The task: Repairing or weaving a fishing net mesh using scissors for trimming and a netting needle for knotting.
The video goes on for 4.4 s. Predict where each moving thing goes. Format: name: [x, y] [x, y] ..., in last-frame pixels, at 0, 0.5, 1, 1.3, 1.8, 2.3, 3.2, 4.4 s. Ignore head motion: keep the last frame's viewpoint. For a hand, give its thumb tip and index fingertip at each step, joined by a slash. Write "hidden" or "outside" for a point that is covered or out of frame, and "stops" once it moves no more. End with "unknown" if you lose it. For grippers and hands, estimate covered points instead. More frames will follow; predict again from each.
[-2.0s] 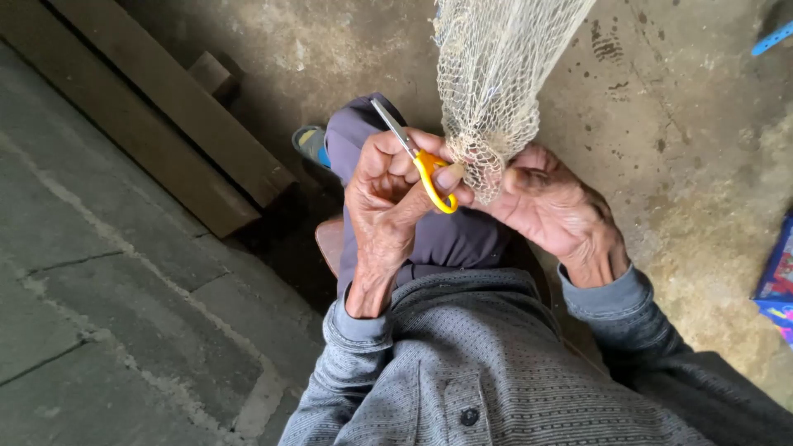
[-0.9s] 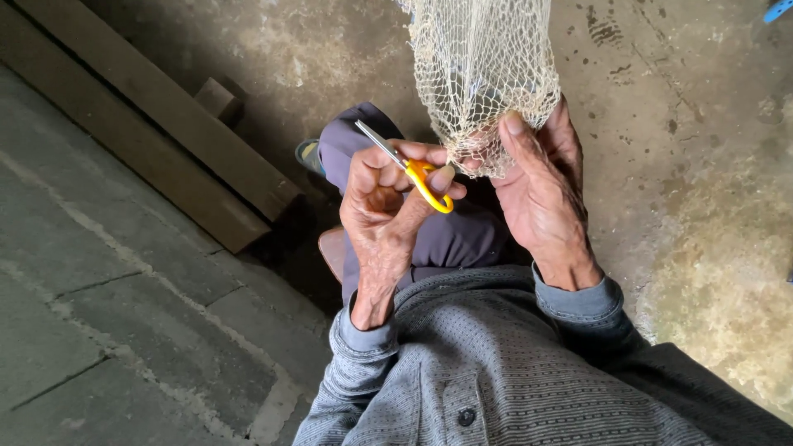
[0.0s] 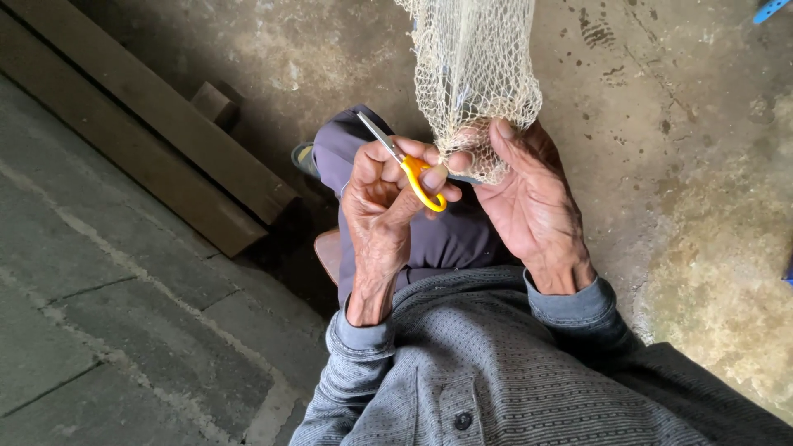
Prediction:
white mesh fishing net: [475, 79] [468, 80] [464, 84] [471, 73] [479, 51] [482, 47] [472, 46] [454, 59]
yellow-handled scissors: [409, 165] [400, 162] [393, 164] [395, 162] [320, 277] hidden hidden [321, 260]
left hand: [438, 175]/[418, 155] [431, 176]/[404, 160] [429, 178]/[399, 166] [428, 176]/[401, 155] [319, 283]/[317, 275] [336, 302]/[346, 284] [336, 268]/[327, 266] [306, 210]/[322, 209]
right hand: [498, 129]/[489, 131] [502, 138]/[501, 128] [493, 130]/[485, 134] [490, 128]/[488, 126] [508, 123]/[505, 109] [508, 120]/[507, 106] [504, 120]/[505, 116] [475, 137]/[482, 126]

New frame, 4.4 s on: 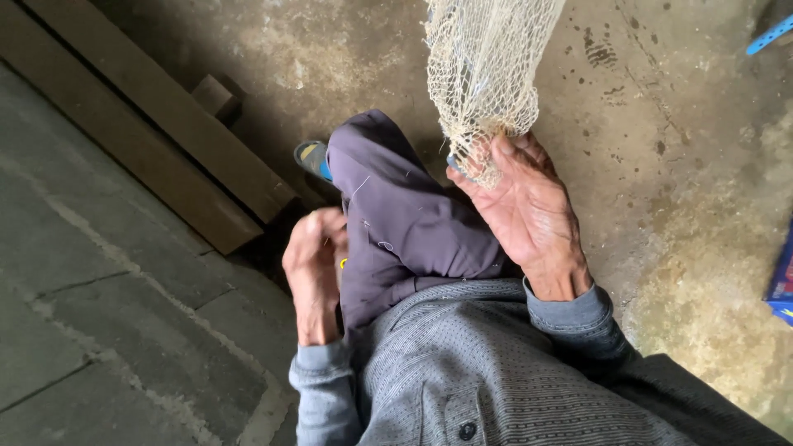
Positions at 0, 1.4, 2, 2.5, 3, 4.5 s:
white mesh fishing net: [484, 77] [446, 111] [440, 113] [450, 104] [456, 106] [467, 103]
left hand: [320, 217]/[335, 216] [383, 143]/[384, 141] [390, 137]/[386, 132] [379, 136]/[384, 132] [391, 136]/[393, 131] [460, 192]/[421, 137]
right hand: [499, 153]/[509, 143] [464, 177]/[487, 179] [449, 187]/[477, 189] [473, 159]/[476, 133] [481, 162]/[490, 137] [486, 163]/[490, 108]

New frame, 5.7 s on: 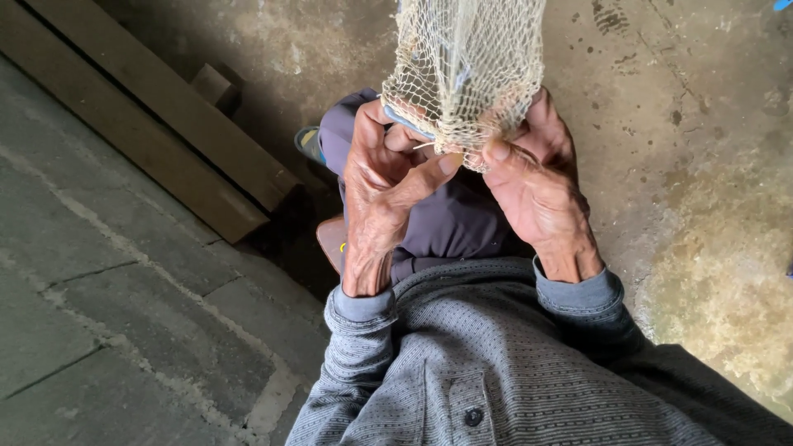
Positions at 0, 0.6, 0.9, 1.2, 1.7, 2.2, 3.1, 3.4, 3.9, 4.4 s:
white mesh fishing net: [467, 72] [470, 74] [470, 74] [472, 74] [473, 73] [472, 75] [477, 78] [475, 80] [483, 71] [491, 73]
left hand: [453, 163]/[414, 117] [457, 161]/[422, 122] [457, 162]/[422, 122] [458, 162]/[425, 120] [457, 158]/[424, 121] [460, 156]/[424, 119] [439, 147]/[427, 126] [435, 144]/[426, 126] [466, 163]/[434, 115] [472, 160]/[444, 113]
right hand: [489, 153]/[509, 76] [476, 151]/[496, 75] [484, 147]/[500, 72] [476, 152]/[505, 80] [477, 154]/[508, 100] [491, 158]/[514, 70] [488, 147]/[507, 92] [488, 150]/[507, 86] [494, 145]/[509, 85] [508, 132]/[527, 80]

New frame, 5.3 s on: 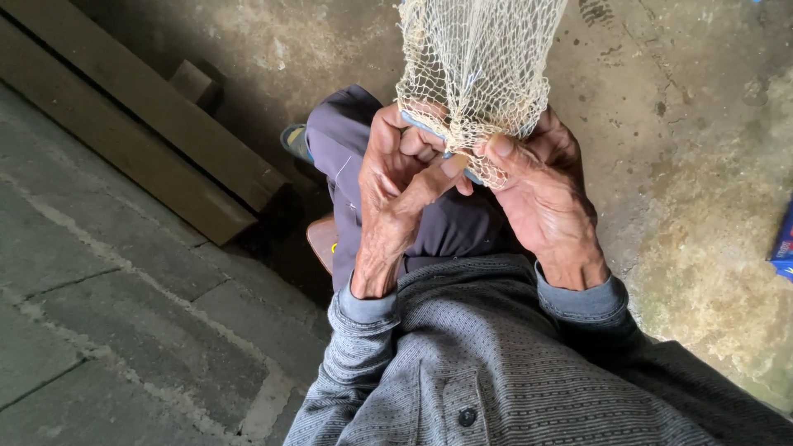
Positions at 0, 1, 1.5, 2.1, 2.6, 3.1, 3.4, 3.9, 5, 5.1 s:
white mesh fishing net: [475, 77] [467, 80] [471, 86] [473, 80] [472, 76] [512, 62] [511, 62] [511, 73] [511, 70] [517, 65]
netting needle wound with white thread: hidden hidden hidden hidden hidden hidden hidden hidden [345, 208] [326, 207]
left hand: [459, 162]/[433, 121] [457, 154]/[426, 116] [453, 157]/[427, 116] [459, 170]/[428, 125] [444, 166]/[423, 123] [343, 226]/[343, 221] [369, 235]/[366, 224] [368, 223]/[363, 215] [349, 208]/[350, 207] [330, 206]/[328, 204]
right hand: [491, 143]/[497, 108] [481, 139]/[480, 118] [481, 168]/[494, 104] [490, 147]/[486, 110] [488, 146]/[483, 97] [502, 140]/[517, 93] [510, 137]/[521, 100] [512, 141]/[532, 117] [503, 136]/[520, 103] [507, 128]/[533, 133]

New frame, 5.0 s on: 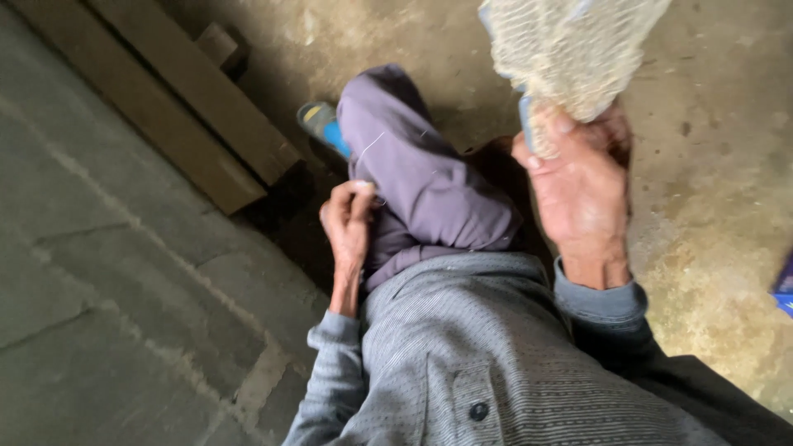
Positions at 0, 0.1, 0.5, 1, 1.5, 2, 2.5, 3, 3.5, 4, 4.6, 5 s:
white mesh fishing net: [567, 59] [577, 53] [554, 45] [550, 38] [540, 35] [592, 54] [505, 66] [472, 79] [498, 68] [510, 61] [536, 56] [530, 52]
netting needle wound with white thread: [363, 190] [344, 186] [346, 169] [403, 133] [441, 109] [502, 141] [395, 139] [372, 141] [398, 145] [407, 152] [377, 147] [378, 156]
left hand: [367, 190]/[368, 189] [349, 185]/[347, 183] [347, 177]/[359, 165] [416, 141]/[437, 130] [476, 106]/[479, 104] [556, 150]/[551, 144] [442, 116]/[442, 111] [420, 127]/[417, 102] [450, 138]/[454, 121] [469, 157]/[468, 125] [371, 123]/[412, 126] [368, 133]/[418, 110]
right hand: [548, 128]/[571, 95] [555, 120]/[584, 127] [555, 125]/[575, 108] [547, 119]/[562, 101] [556, 103]/[584, 72] [599, 174]/[591, 167] [528, 131]/[527, 106] [513, 133]/[496, 115] [504, 123]/[506, 109] [538, 98]/[534, 83] [546, 102]/[540, 88] [549, 96]/[551, 97]

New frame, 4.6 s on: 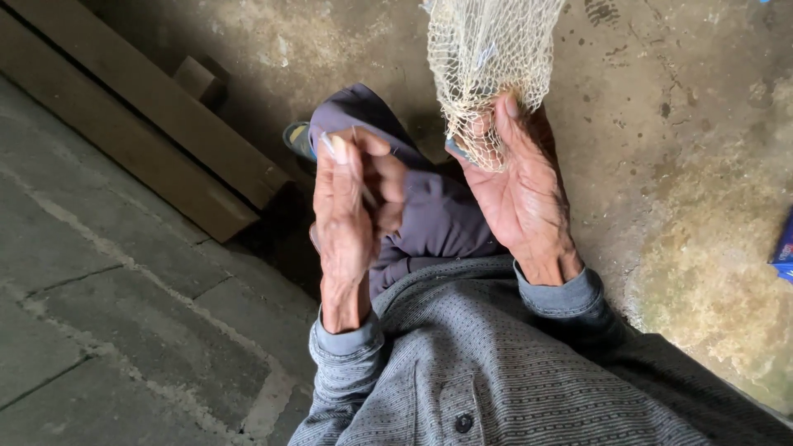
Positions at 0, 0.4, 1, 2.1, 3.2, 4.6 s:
white mesh fishing net: [491, 67] [484, 64] [470, 54] [478, 65] [472, 63] [473, 69]
netting needle wound with white thread: [347, 170] [349, 179] [380, 155] [380, 163] [379, 143] [281, 174]
left hand: [338, 148]/[380, 146] [334, 159]/[383, 129] [444, 142]/[445, 124] [435, 153]/[440, 142] [431, 142]/[431, 127] [230, 167]/[306, 134]
right hand: [507, 108]/[499, 96] [508, 103]/[509, 105] [494, 103]/[496, 99] [482, 109]/[504, 87] [475, 114]/[497, 72] [475, 125]/[507, 104]

